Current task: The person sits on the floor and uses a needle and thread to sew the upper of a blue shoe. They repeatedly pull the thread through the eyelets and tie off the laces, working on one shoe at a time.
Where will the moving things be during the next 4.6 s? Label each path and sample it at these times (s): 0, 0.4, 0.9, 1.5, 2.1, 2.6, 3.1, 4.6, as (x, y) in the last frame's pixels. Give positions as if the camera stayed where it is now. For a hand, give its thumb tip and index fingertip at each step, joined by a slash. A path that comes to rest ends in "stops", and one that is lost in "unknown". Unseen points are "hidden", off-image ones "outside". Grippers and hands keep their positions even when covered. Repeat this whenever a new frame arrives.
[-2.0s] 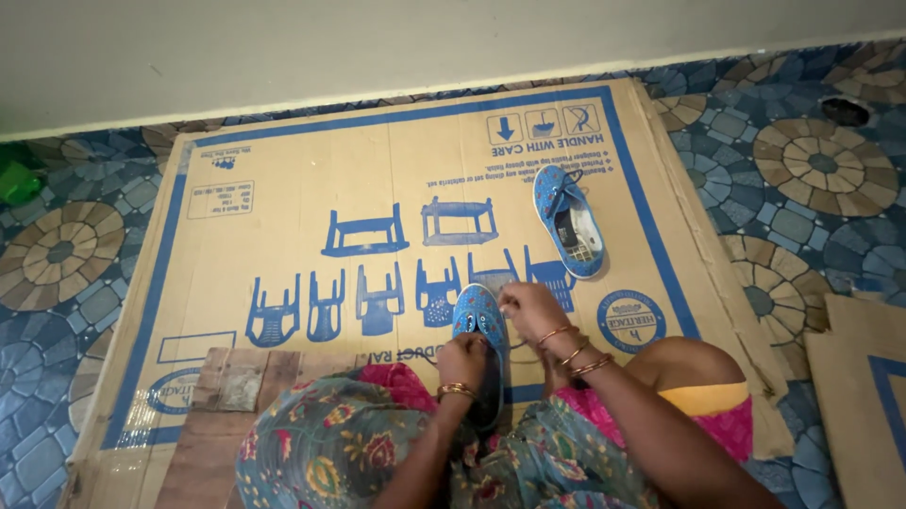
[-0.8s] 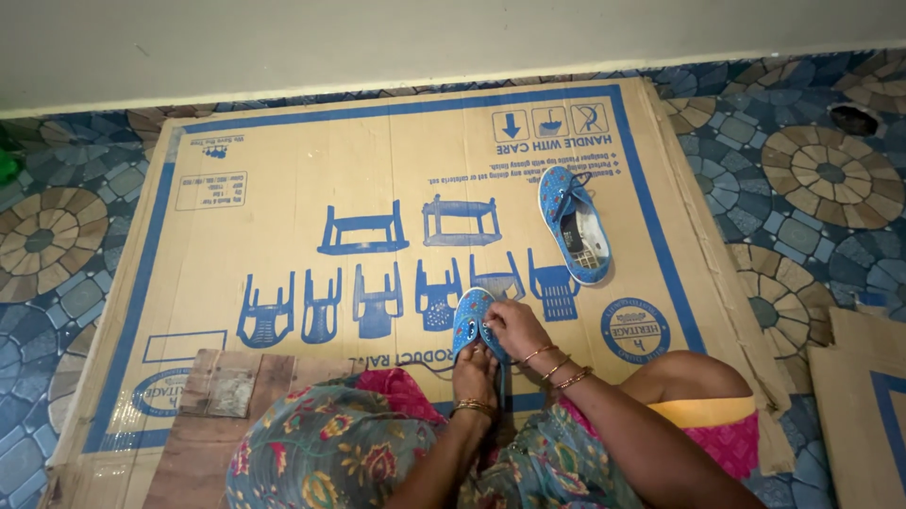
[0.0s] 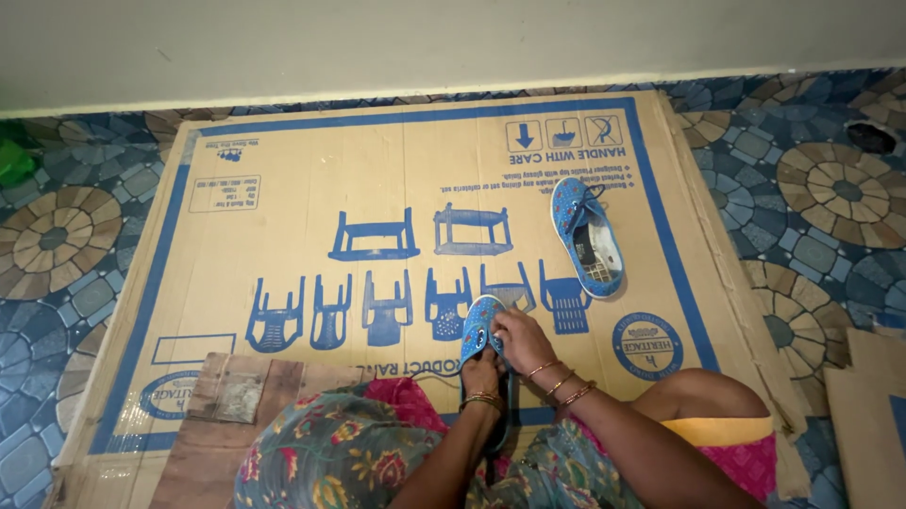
blue shoe with dark insole: (487, 362) (484, 368) (477, 369) (476, 374) (484, 378) (476, 376) (472, 378) (481, 382)
left hand: (490, 347)/(496, 349) (483, 356)/(489, 355) (475, 373)/(474, 379) (463, 401)/(452, 399) (482, 369)/(486, 346) (481, 374)/(483, 347) (442, 375)/(434, 357) (443, 353)/(453, 356)
right hand: (499, 332)/(499, 329) (504, 329)/(498, 327) (504, 343)/(495, 340) (478, 408)/(463, 398) (496, 393)/(481, 386) (502, 385)/(492, 383) (534, 315)/(521, 319) (535, 314)/(522, 316)

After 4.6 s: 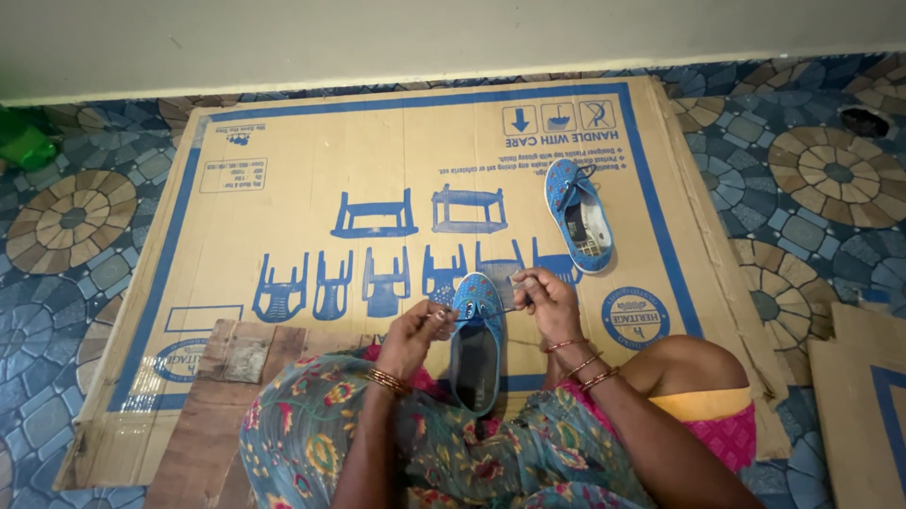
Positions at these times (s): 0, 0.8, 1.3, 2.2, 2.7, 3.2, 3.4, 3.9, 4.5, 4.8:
left hand: (441, 315)/(450, 319) (471, 327)/(476, 318) (456, 325)/(471, 320) (473, 337)/(480, 330) (482, 330)/(474, 333) (482, 333)/(475, 334) (461, 323)/(461, 328) (461, 309)/(466, 303) (473, 296)/(472, 295) (472, 296)/(472, 294)
right hand: (529, 280)/(517, 282) (500, 291)/(486, 290) (480, 346)/(472, 343) (486, 323)/(486, 329) (489, 324)/(487, 328) (491, 321)/(490, 328) (490, 322)/(490, 330) (495, 307)/(488, 307) (490, 291)/(487, 290) (489, 295)/(484, 292)

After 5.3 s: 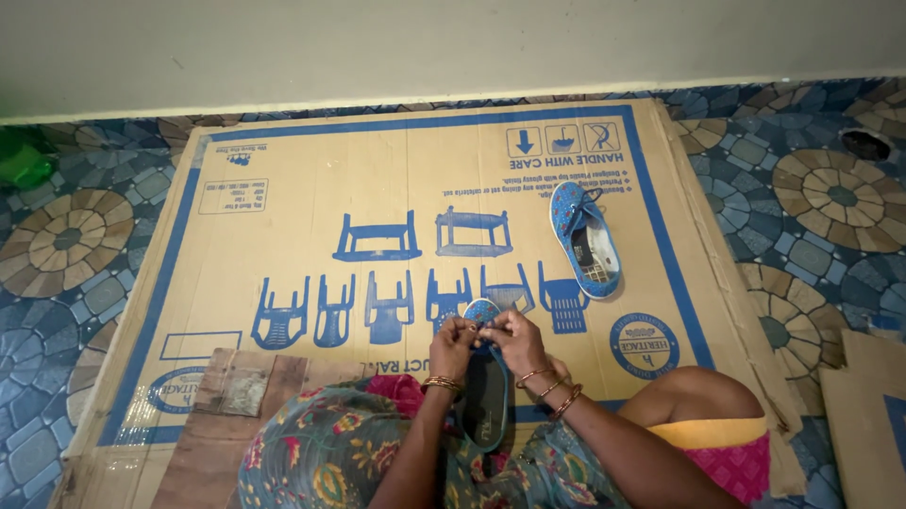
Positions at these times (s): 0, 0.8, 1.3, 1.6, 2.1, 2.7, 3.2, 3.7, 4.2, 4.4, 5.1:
left hand: (473, 328)/(473, 328) (477, 326)/(474, 325) (480, 330)/(480, 326) (481, 330)/(481, 328) (482, 335)/(476, 335) (481, 337)/(476, 334) (477, 337)/(475, 333) (477, 340)/(484, 330) (472, 357)/(479, 344) (470, 365)/(472, 342) (484, 372)/(494, 348)
right hand: (486, 331)/(490, 326) (484, 325)/(481, 319) (488, 329)/(484, 323) (491, 324)/(490, 317) (489, 329)/(489, 322) (488, 341)/(493, 327) (488, 339)/(489, 330) (486, 329)/(481, 323) (503, 315)/(503, 303) (513, 309)/(515, 299) (715, 347)/(696, 355)

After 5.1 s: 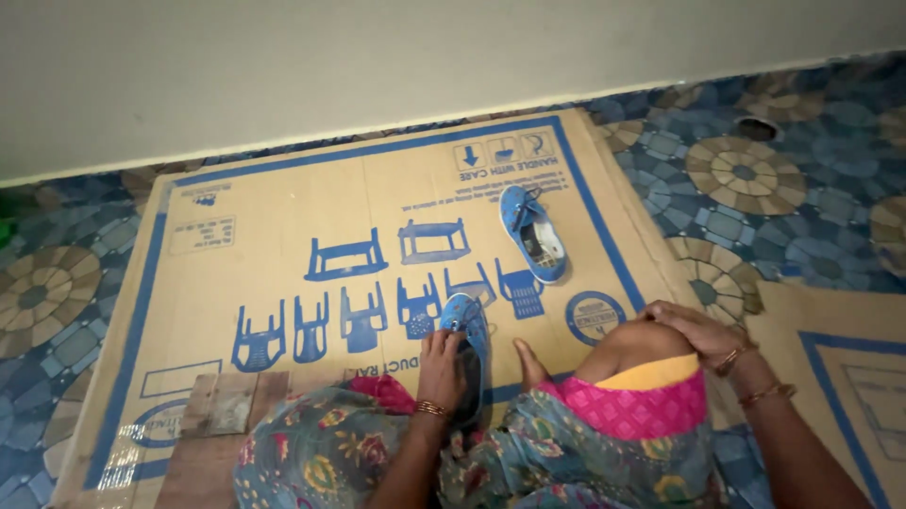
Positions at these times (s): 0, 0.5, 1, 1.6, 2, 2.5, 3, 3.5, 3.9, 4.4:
left hand: (456, 359)/(463, 336) (470, 374)/(477, 353) (506, 369)/(506, 357) (598, 321)/(611, 327) (601, 325)/(607, 310) (602, 331)/(611, 322) (602, 341)/(611, 335) (603, 344)/(613, 343) (530, 333)/(530, 327) (532, 386)/(534, 373)
right hand: (650, 309)/(637, 319) (677, 309)/(644, 315) (677, 308)/(653, 317) (725, 367)/(725, 353) (603, 284)/(623, 272) (567, 339)/(571, 328) (599, 296)/(601, 290) (608, 288)/(608, 287) (577, 331)/(578, 327) (547, 383)/(538, 358)

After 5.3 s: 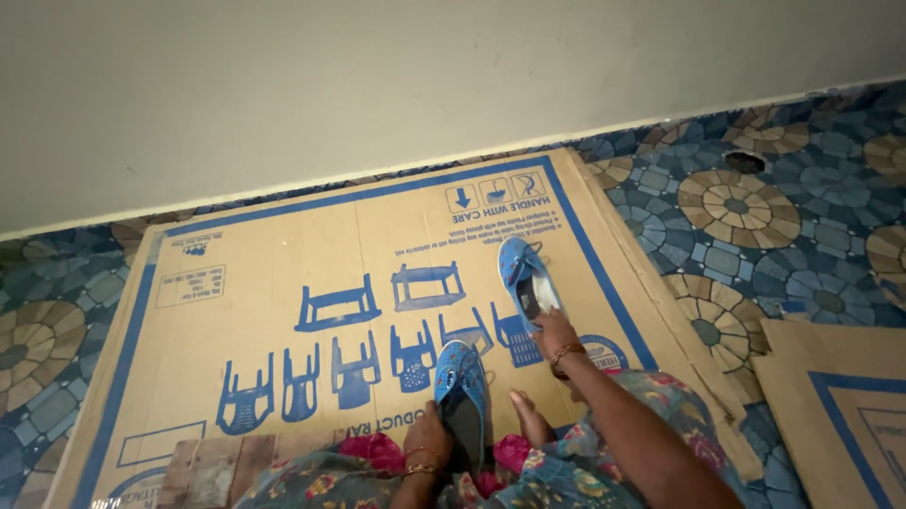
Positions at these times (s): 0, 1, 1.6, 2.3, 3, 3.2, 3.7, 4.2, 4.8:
blue shoe with dark insole: (463, 402) (525, 302) stops
blue shoe with worn white insole: (532, 287) (479, 287) (414, 363) (466, 387) (463, 393) (468, 394) (467, 399) (464, 409) (464, 411)
left hand: (438, 419)/(432, 409) (447, 371)/(441, 362) (424, 385)/(400, 364) (460, 407)/(429, 367) (450, 405)/(439, 365) (458, 385)/(448, 364) (458, 389)/(449, 367) (446, 398)/(441, 392) (427, 384)/(408, 378)
right hand: (534, 335)/(536, 317) (504, 325)/(502, 322) (455, 387)/(444, 384) (472, 365)/(464, 363) (506, 318)/(503, 314) (486, 333)/(482, 335) (476, 386)/(488, 355) (475, 386)/(473, 370) (467, 389)/(469, 369)

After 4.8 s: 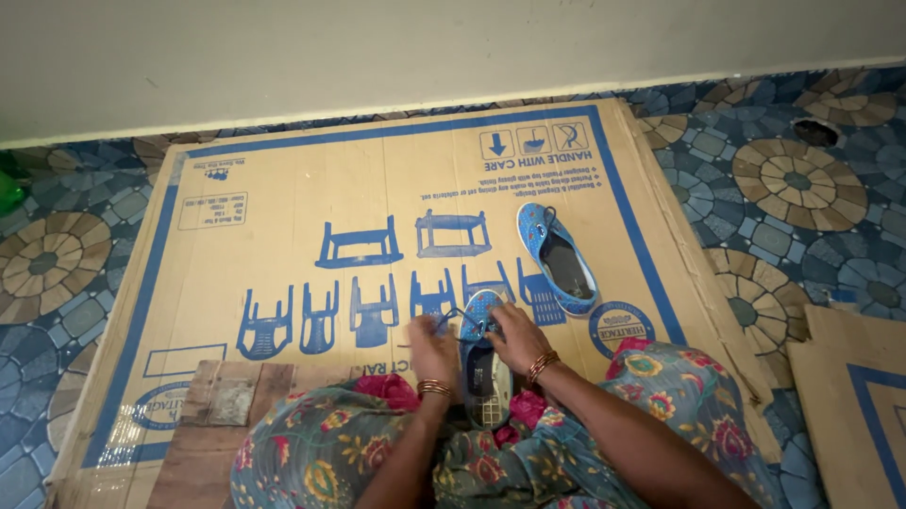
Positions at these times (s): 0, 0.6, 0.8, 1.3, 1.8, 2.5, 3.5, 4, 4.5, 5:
left hand: (450, 328)/(431, 321) (476, 338)/(471, 337) (475, 339)/(472, 337) (475, 339)/(472, 335) (478, 348)/(475, 337) (459, 336)/(454, 338) (460, 338)/(458, 339) (459, 340)/(458, 334) (465, 351)/(469, 335) (463, 354)/(466, 340)
right hand: (490, 338)/(494, 318) (494, 338)/(493, 323) (495, 339)/(490, 328) (501, 331)/(497, 327) (498, 341)/(488, 330) (489, 349)/(473, 337) (481, 350)/(476, 338) (488, 327)/(484, 330) (487, 391)/(476, 390) (494, 354)/(481, 331)

